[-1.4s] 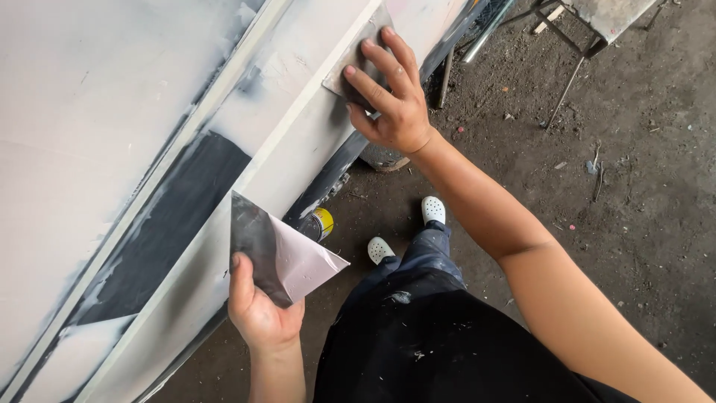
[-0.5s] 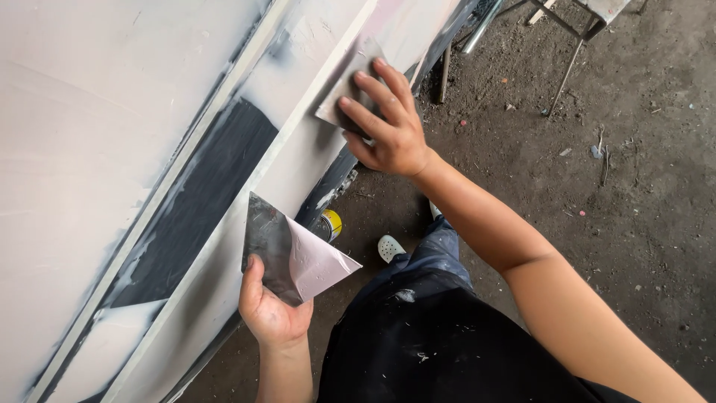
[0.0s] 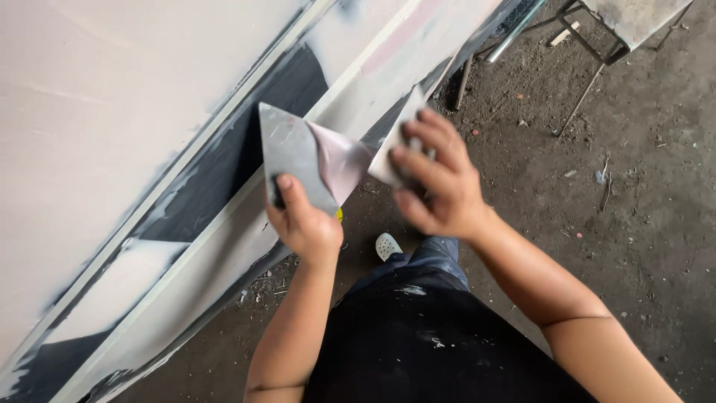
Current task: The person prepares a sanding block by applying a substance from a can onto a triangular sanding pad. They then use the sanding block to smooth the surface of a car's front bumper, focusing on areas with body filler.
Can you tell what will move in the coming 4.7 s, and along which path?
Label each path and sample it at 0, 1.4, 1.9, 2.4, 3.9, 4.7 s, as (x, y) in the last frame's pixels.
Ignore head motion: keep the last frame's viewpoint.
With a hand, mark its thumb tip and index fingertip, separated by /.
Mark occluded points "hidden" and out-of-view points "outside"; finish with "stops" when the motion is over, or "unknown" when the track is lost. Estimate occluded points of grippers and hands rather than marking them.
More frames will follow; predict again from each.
wide metal putty blade with pink filler: (308, 160) (252, 250) (257, 259) (283, 244) (180, 358) (163, 357)
small metal filler spreader: (403, 143) (343, 120) (322, 139) (337, 257) (276, 204) (256, 323)
left hand: (281, 179)/(291, 162) (212, 273)/(215, 229) (219, 282)/(222, 242) (266, 279)/(266, 247) (137, 386)/(138, 351) (147, 394)/(153, 350)
right hand: (407, 182)/(404, 142) (335, 155)/(327, 131) (310, 171)/(304, 150) (353, 300)/(326, 280) (276, 231)/(261, 215) (267, 357)/(237, 348)

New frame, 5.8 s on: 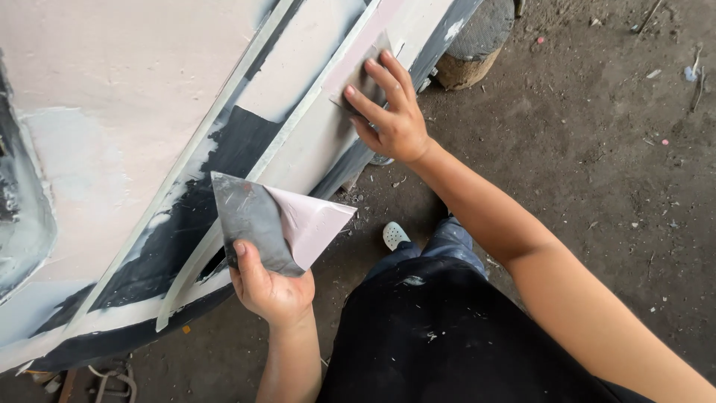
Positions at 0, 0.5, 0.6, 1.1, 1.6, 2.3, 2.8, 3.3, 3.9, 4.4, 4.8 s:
wide metal putty blade with pink filler: (274, 222) (264, 207) (271, 196) (215, 248) (200, 276) (209, 293) (267, 250) (182, 346) (166, 360) (163, 367) (175, 343)
small metal filler spreader: (366, 84) (350, 104) (371, 139) (344, 155) (338, 136) (294, 160) (324, 240) (311, 210) (299, 184) (287, 197) (275, 208)
left hand: (240, 238)/(237, 200) (233, 231)/(232, 207) (242, 225)/(241, 201) (189, 288)/(173, 257) (171, 316)/(147, 280) (177, 332)/(164, 272) (246, 284)/(248, 254) (143, 397)/(126, 333) (121, 395)/(121, 340) (113, 400)/(121, 339) (132, 377)/(139, 328)
right hand: (355, 116)/(347, 90) (353, 145)/(339, 123) (367, 167)/(356, 133) (349, 188)/(330, 167) (339, 165)/(320, 143) (296, 193)/(280, 178) (347, 278)/(315, 254) (319, 239)/(294, 222) (307, 211)/(284, 193) (290, 221)/(268, 210) (277, 233)/(255, 226)

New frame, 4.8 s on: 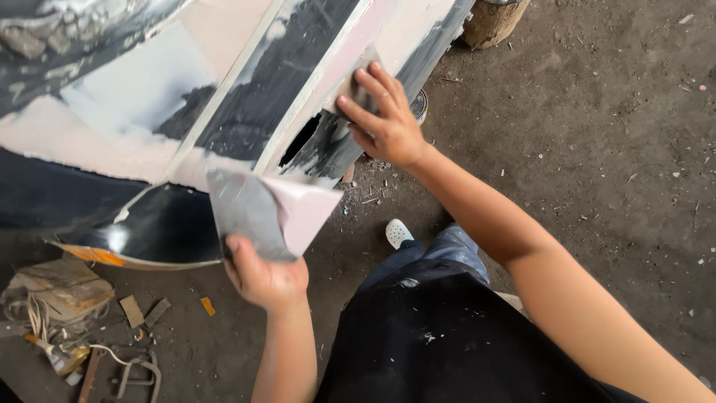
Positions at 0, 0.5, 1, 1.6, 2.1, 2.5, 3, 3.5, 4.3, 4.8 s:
wide metal putty blade with pink filler: (270, 213) (270, 193) (207, 241) (207, 255) (214, 261) (319, 240) (311, 231) (182, 307) (161, 298) (165, 296)
small metal filler spreader: (356, 91) (346, 182) (338, 82) (331, 112) (317, 126) (350, 268) (354, 233) (324, 146) (299, 145) (290, 161)
left hand: (233, 238)/(230, 197) (243, 230)/(232, 190) (180, 285)/(165, 258) (178, 298)/(165, 267) (184, 298)/(183, 267) (297, 243)/(300, 221) (298, 258)/(289, 234) (160, 342)/(139, 316) (132, 331)/(116, 306) (132, 329)/(122, 304)
right hand: (351, 129)/(338, 106) (362, 223)/(333, 203) (340, 119)/(321, 97) (327, 141)/(311, 123) (314, 158)/(295, 146) (400, 295)/(360, 289) (380, 278)/(348, 257) (330, 184)/(310, 168) (302, 175)/(281, 167) (296, 188)/(273, 184)

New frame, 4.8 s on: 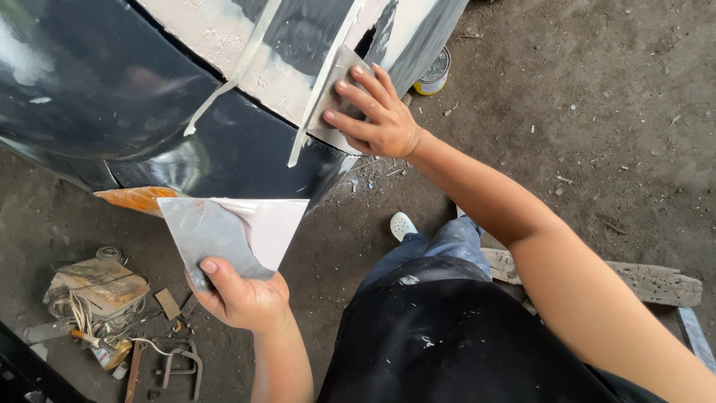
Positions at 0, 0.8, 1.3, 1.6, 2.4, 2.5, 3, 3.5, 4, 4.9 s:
wide metal putty blade with pink filler: (233, 233) (249, 213) (262, 203) (209, 231) (213, 234) (213, 234) (225, 221) (291, 212) (230, 232) (229, 232)
small metal filler spreader: (341, 92) (353, 110) (336, 197) (347, 109) (338, 111) (332, 110) (357, 114) (361, 194) (367, 129) (344, 106)
left hand: (207, 264)/(192, 242) (226, 239)/(215, 220) (258, 227)/(256, 213) (192, 264)/(171, 241) (191, 267)/(176, 243) (192, 267)/(178, 241) (203, 250)/(196, 227) (260, 222)/(263, 192) (217, 261)/(190, 240) (210, 257)/(197, 236)
right hand: (347, 125)/(327, 116) (362, 145)/(342, 130) (352, 236)/(320, 224) (356, 148)/(334, 135) (345, 144)/(322, 136) (339, 144)/(316, 137) (364, 142)/(339, 131) (392, 228)/(354, 205) (369, 166)/(358, 135) (342, 142)/(334, 113)

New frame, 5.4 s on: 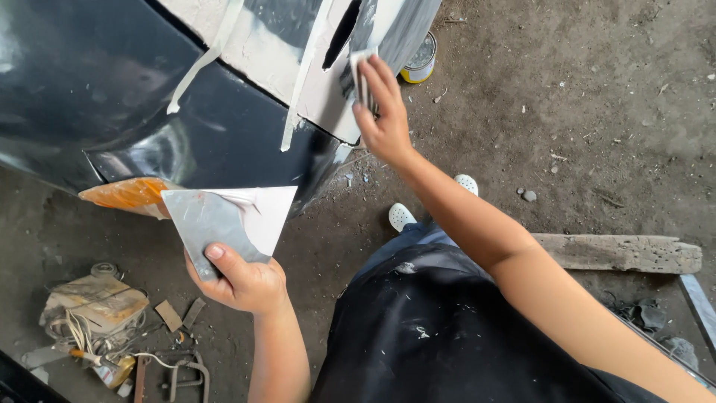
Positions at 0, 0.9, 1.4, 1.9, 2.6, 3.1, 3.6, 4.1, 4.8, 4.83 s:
wide metal putty blade with pink filler: (228, 224) (319, 208) (372, 150) (389, 65) (592, 58) outside outside outside outside outside
small metal filler spreader: (364, 83) (367, 202) (404, 157) (493, 100) outside (685, 48) outside outside outside outside
left hand: (212, 251)/(196, 232) (289, 216)/(287, 188) (364, 179)/(365, 141) (361, 88)/(348, 53) (539, 43)/(553, 31) outside outside outside outside outside
right hand: (358, 113)/(360, 68) (400, 237)/(363, 206) (416, 210)/(383, 182) (508, 165)/(472, 143) outside outside/(708, 27) (675, 34)/outside outside outside outside

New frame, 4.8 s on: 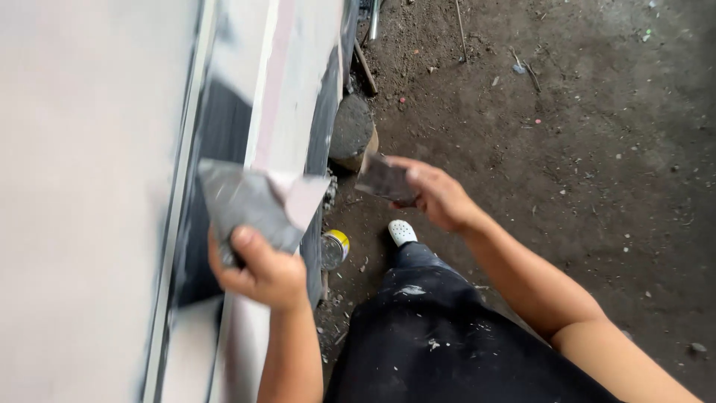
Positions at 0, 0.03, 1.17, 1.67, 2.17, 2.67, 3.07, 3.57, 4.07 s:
wide metal putty blade with pink filler: (261, 208) (259, 205) (277, 217) (290, 201) (292, 199) (293, 202) (306, 175) outside outside
small metal filler spreader: (384, 179) (386, 162) outside outside outside outside outside outside outside
left hand: (245, 230)/(225, 216) (244, 228)/(226, 211) (246, 209)/(254, 209) (256, 190)/(256, 197) (256, 186)/(256, 192) (258, 196)/(262, 198) (274, 175)/(276, 171) outside outside
right hand: (412, 173)/(389, 161) (417, 155)/(389, 144) outside outside outside outside outside outside outside

